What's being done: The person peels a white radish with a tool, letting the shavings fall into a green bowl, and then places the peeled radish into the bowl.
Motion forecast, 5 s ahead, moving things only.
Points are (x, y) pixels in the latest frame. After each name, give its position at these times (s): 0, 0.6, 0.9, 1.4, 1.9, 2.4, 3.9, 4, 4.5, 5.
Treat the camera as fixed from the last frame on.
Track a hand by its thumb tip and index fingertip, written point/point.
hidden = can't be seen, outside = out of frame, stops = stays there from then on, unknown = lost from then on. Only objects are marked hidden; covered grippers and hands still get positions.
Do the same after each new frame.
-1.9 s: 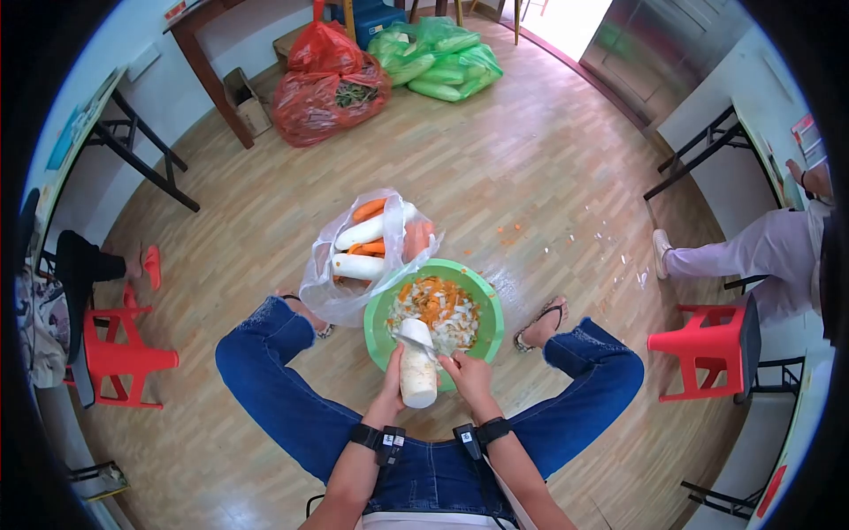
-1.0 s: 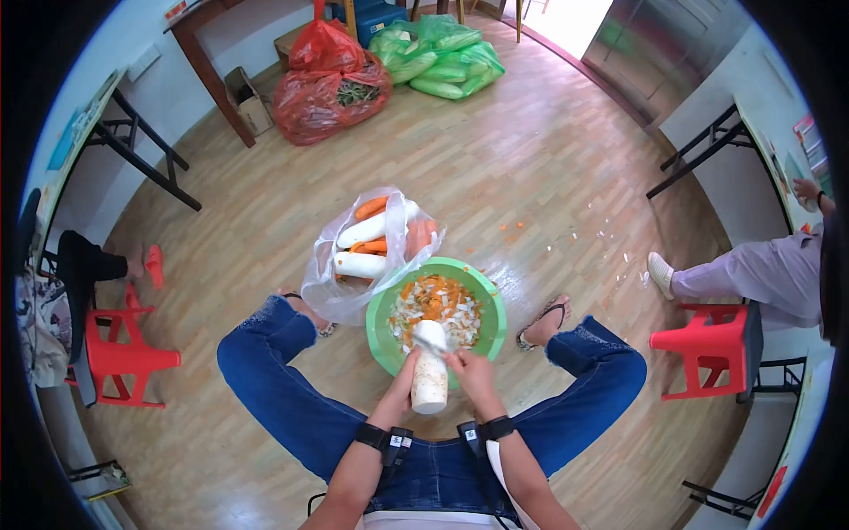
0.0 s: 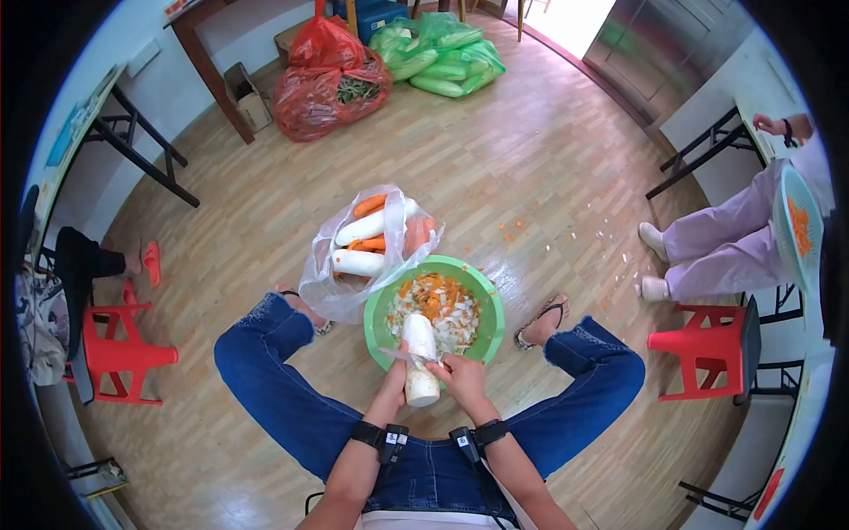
small knife: (415, 358) (415, 356) (422, 352) (424, 355) (436, 344) (429, 352) stops
right hand: (429, 367)/(448, 373) (431, 365)/(449, 372) (435, 361)/(449, 370) (433, 363)/(448, 372) (443, 352)/(459, 362) (436, 360)/(453, 369) (436, 370)/(446, 377) (436, 369)/(449, 377) stops

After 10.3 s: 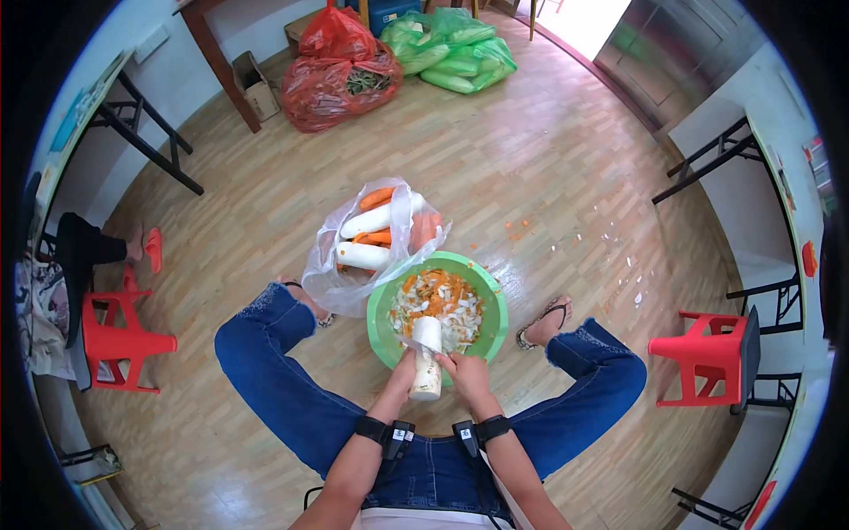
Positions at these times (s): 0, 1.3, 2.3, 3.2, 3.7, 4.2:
white radish: (426, 359) (442, 347) (426, 356) (430, 365) stops
small knife: (424, 348) (473, 325) (433, 336) (441, 329) (440, 336) (438, 341)
left hand: (410, 347)/(426, 350) (439, 367)/(440, 348) (437, 359)/(430, 345) stops
right hand: (437, 358)/(449, 369) (476, 338)/(458, 345) (445, 355)/(447, 340) (451, 345)/(449, 332) (451, 351)/(448, 339) (448, 352)/(446, 342)

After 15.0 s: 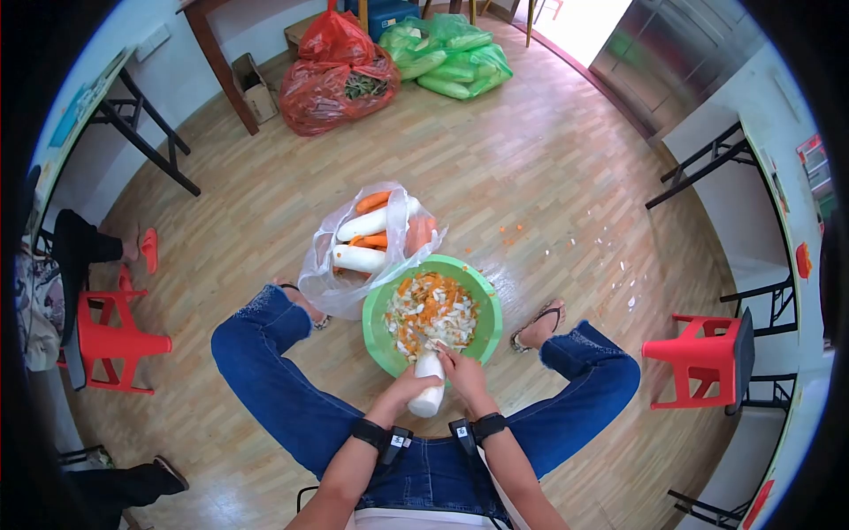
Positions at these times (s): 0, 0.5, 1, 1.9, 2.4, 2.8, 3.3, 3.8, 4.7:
white radish: (427, 380) (427, 381) (425, 379) (423, 378) (421, 376) (424, 368) (422, 366) (418, 358) (415, 357)
small knife: (434, 347) (437, 348) (432, 350) (427, 347) (430, 349) (438, 347) (440, 343) (462, 340) (457, 347)
left hand: (440, 380)/(438, 371) (439, 380)/(436, 371) (439, 381)/(436, 368) (438, 377)/(436, 366) (435, 371)/(432, 362) (435, 368)/(426, 358) (431, 363)/(426, 359) (420, 353)/(427, 357) (417, 352)/(422, 355)

